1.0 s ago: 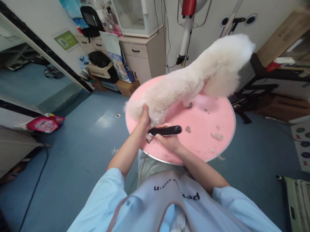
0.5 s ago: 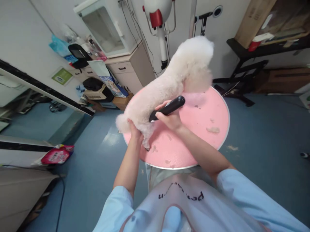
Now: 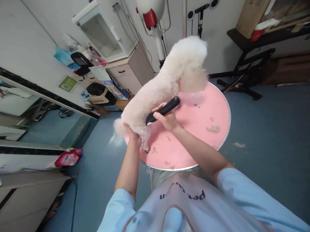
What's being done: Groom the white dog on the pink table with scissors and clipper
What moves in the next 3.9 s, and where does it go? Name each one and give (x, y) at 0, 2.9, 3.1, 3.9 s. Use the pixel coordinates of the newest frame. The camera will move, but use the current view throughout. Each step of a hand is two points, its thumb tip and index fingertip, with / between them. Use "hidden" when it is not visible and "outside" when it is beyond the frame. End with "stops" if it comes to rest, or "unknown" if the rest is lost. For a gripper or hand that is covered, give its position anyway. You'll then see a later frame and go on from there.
black electric hair clipper: (163, 110) (178, 110) (183, 106) (176, 109)
right hand: (155, 114)/(157, 110) (176, 106)/(176, 107) (182, 102)/(182, 104) (173, 107)/(174, 106)

